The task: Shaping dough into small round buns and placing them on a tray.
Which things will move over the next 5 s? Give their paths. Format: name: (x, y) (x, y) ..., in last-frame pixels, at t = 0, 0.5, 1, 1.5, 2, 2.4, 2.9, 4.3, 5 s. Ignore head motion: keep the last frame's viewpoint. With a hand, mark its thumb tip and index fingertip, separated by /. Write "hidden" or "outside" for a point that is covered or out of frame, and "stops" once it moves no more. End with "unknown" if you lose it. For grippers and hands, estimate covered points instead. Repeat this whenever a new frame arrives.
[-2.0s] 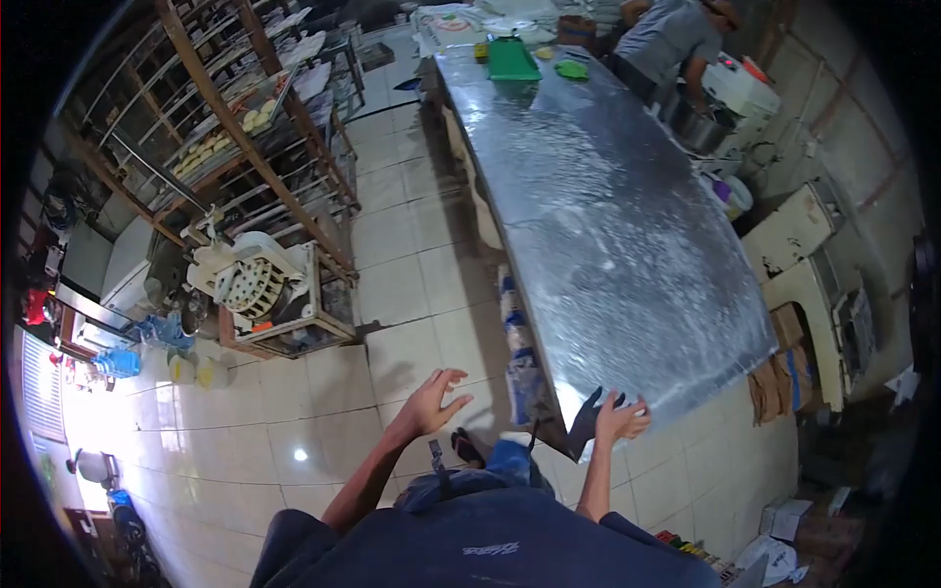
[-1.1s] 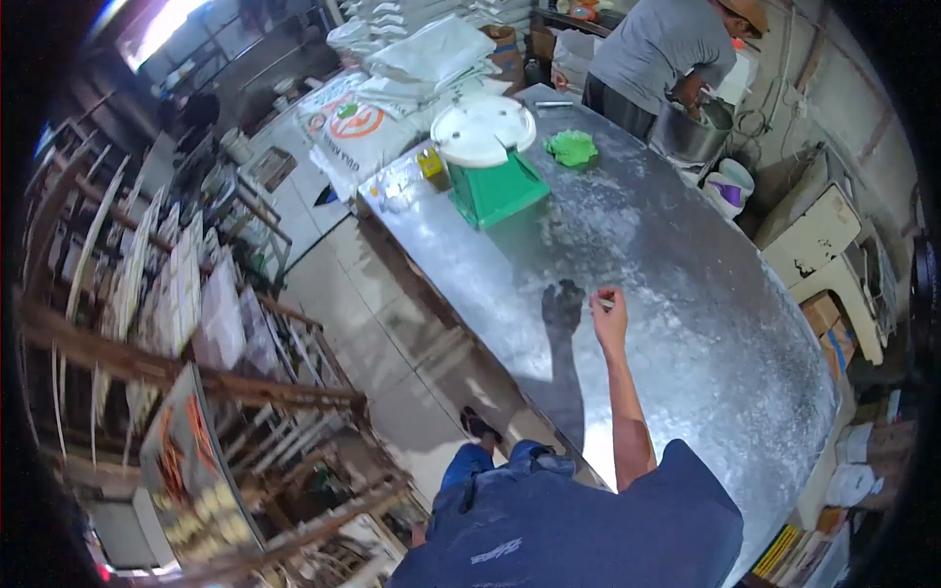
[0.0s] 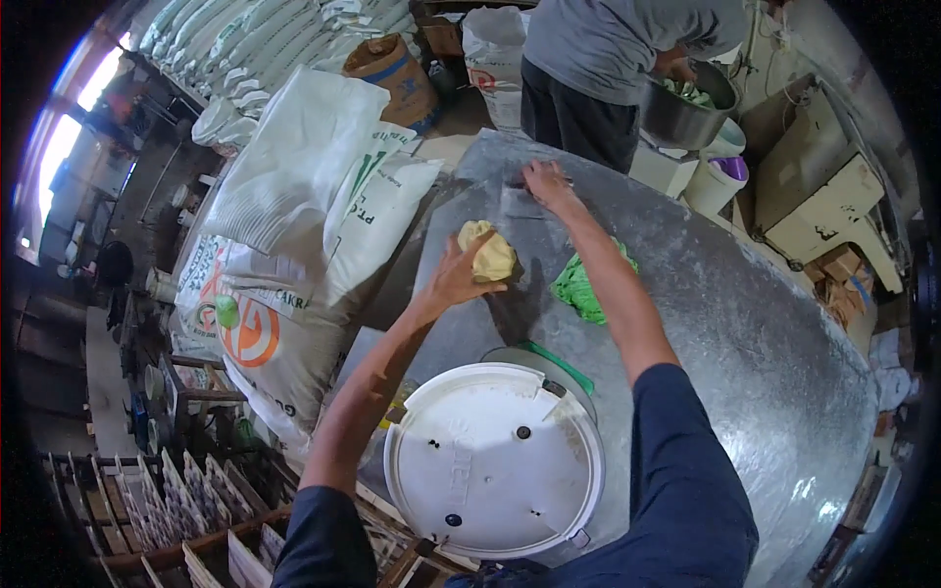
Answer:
metal dough scraper: (526, 194) (719, 470) outside hidden hidden hidden hidden hidden hidden
large lump of yellow dough: (487, 251) (371, 240) outside hidden hidden hidden hidden hidden hidden
left hand: (492, 276)/(488, 240) (359, 236)/(347, 222) outside outside unknown
right hand: (535, 184)/(528, 171) (739, 470)/(745, 462) outside outside unknown

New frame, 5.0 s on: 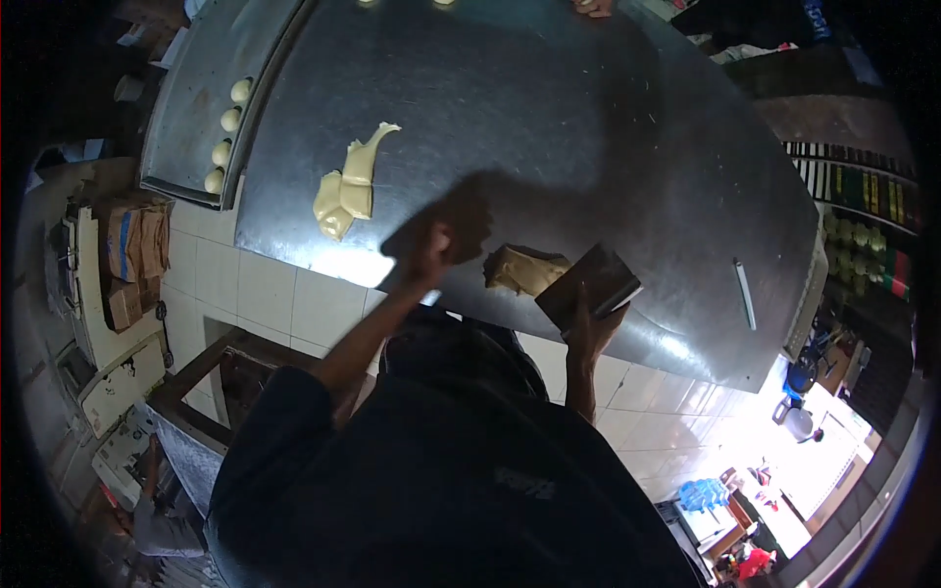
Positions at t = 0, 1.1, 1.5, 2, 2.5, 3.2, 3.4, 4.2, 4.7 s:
metal dough scraper: (590, 290) (588, 272) (588, 292) (545, 258) (541, 252) (564, 286) (595, 286) (677, 300) (675, 298)
small dough ball: (440, 243) (272, 227) (300, 225) (429, 235) stops
small dough ball: hidden hidden hidden hidden (475, 278) (396, 263) (414, 285) (516, 258) (488, 251)
left hand: (444, 204)/(435, 202) (300, 226)/(270, 224) (318, 232)/(301, 221) (481, 257)/(476, 237) (473, 289)/(470, 274) (406, 259)/(389, 258) (429, 282)/(411, 283) (517, 250)/(506, 248) (515, 257)/(502, 257)
right hand: (583, 284)/(626, 283) (581, 267)/(618, 258) (581, 285)/(618, 278) (541, 270)/(561, 258) (537, 267)/(557, 254) (558, 291)/(594, 280) (586, 294)/(615, 286) (681, 293)/(692, 291) (687, 292)/(680, 285)

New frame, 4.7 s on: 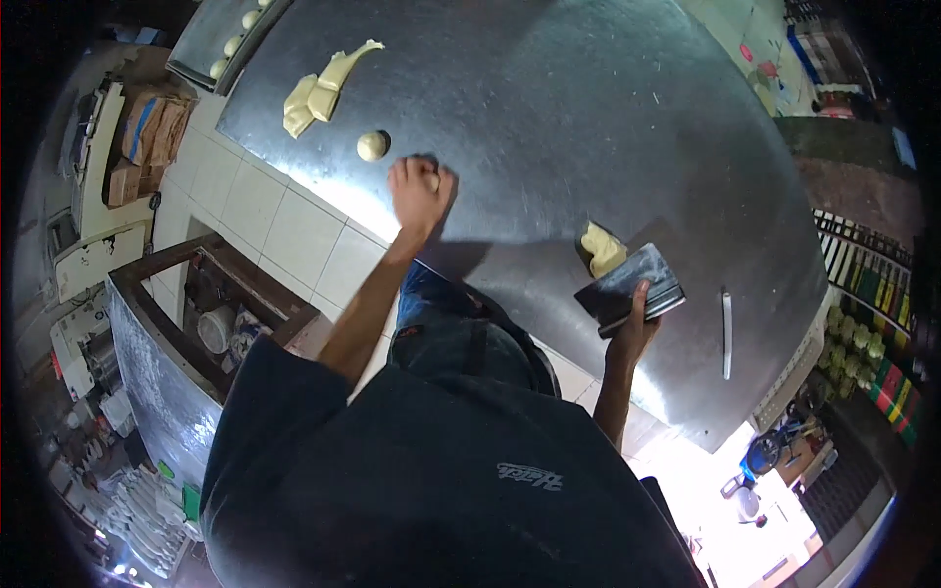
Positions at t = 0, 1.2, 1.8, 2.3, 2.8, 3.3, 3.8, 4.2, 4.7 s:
metal dough scraper: (632, 290) (498, 180) (523, 192) (621, 248) (607, 238) (602, 236) (563, 243) (593, 238) (607, 242)
small dough ball: (370, 146) (370, 146) (370, 146) (370, 146) (370, 146) (370, 146) (361, 159) (375, 195) (350, 152)
small dough ball: (432, 181) (469, 192) (420, 181) (392, 187) (429, 228) (415, 192) (430, 154) stops
left hand: (456, 191)/(443, 188) (465, 213)/(465, 183) (431, 198)/(414, 174) (430, 194)/(418, 191) (433, 196)/(420, 193) (434, 209)/(413, 189) (375, 157)/(362, 149) (383, 166)/(369, 162) (369, 158)/(357, 159)
right hand: (647, 282)/(644, 279) (496, 201)/(517, 189) (508, 206)/(533, 206) (616, 250)/(646, 247) (604, 242)/(637, 234) (600, 239)/(629, 230) (556, 238)/(603, 251) (590, 240)/(623, 235) (608, 242)/(633, 235)

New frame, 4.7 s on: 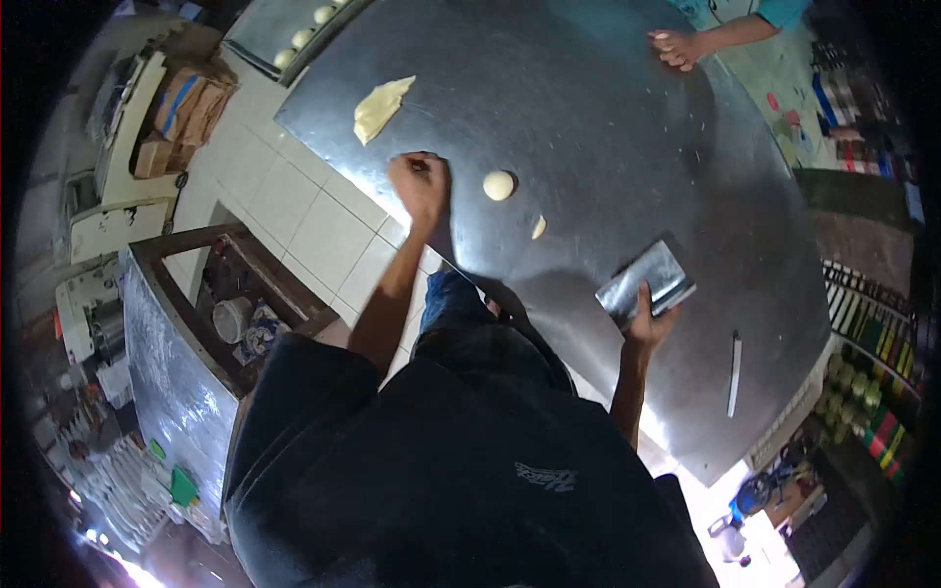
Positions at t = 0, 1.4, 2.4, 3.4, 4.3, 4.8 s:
metal dough scraper: (645, 285) (537, 234) (627, 278) (609, 263) (671, 342) (656, 281)
small dough ball: (419, 169) (510, 235) (454, 198) (459, 203) (467, 181) (467, 181)
left hand: (437, 179)/(425, 177) (509, 253)/(510, 229) (470, 210)/(458, 205) (477, 224)/(452, 204) (547, 239)/(548, 227) (616, 278)/(609, 268)
right hand: (647, 286)/(668, 281) (533, 249)/(555, 242) (622, 284)/(644, 288) (607, 267)/(637, 267) (668, 340)/(685, 349) (642, 289)/(660, 291)

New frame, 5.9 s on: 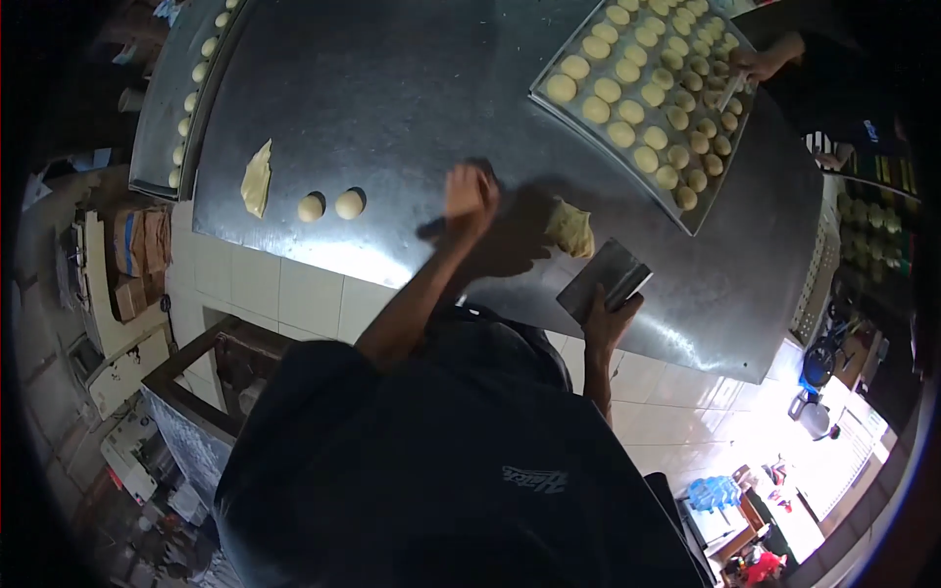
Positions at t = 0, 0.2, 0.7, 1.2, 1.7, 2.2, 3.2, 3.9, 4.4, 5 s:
metal dough scraper: (604, 281) (608, 282) (611, 240) (563, 231) (583, 232) (591, 281) (626, 260) (605, 281) (559, 235) (598, 245)
small dough ball: (476, 185) (430, 175) (477, 213) (531, 228) (441, 196) (472, 196) (478, 221) (455, 213) (529, 222) (454, 174)
left hand: (467, 186)/(458, 182) (462, 182)/(452, 179) (478, 202)/(471, 194) (542, 230)/(532, 214) (455, 181)/(448, 182) (468, 192)/(461, 188) (481, 216)/(469, 205) (470, 228)/(454, 201) (535, 237)/(523, 209) (471, 180)/(461, 179)
right hand: (600, 285)/(626, 289) (603, 284)/(629, 289) (609, 245)/(633, 240) (570, 251)/(583, 234) (578, 235)/(601, 229) (589, 285)/(617, 287) (625, 264)/(652, 266) (599, 279)/(631, 279) (569, 256)/(579, 239) (593, 246)/(617, 245)

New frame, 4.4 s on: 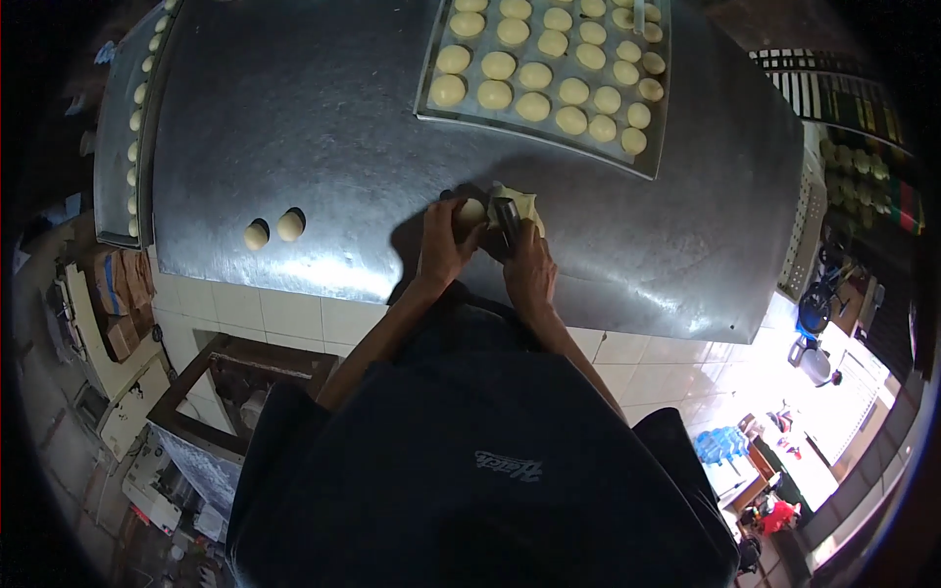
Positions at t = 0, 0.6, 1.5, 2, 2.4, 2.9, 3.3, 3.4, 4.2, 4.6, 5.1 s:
metal dough scraper: (503, 223) (545, 230) (566, 260) (572, 218) (538, 244) (511, 232) (486, 221) (483, 225) (585, 251) (572, 261) (535, 283)
small dough ball: (256, 234) (256, 234) (256, 234) (256, 234) (257, 234) (466, 235) (460, 228) (445, 223) (426, 199) (436, 236) (404, 263)
small dough ball: (470, 213) (383, 178) (407, 224) (361, 216) (337, 203) stops
left hand: (479, 228)/(463, 201) (401, 182)/(393, 182) (431, 200)/(422, 195) (383, 226)/(355, 217) (277, 235)/(249, 233) (484, 254)/(462, 219) (471, 236)/(450, 211) (459, 229)/(437, 207) (435, 195)/(421, 197) (438, 214)/(429, 211) (413, 267)/(396, 253)
right hand: (517, 243)/(526, 225) (539, 232)/(568, 226) (568, 254)/(614, 247) (573, 216)/(607, 204) (544, 236)/(593, 227) (528, 253)/(539, 233) (486, 249)/(502, 230) (476, 245)/(496, 225) (576, 252)/(608, 256) (588, 234)/(615, 239) (397, 202)/(407, 190)

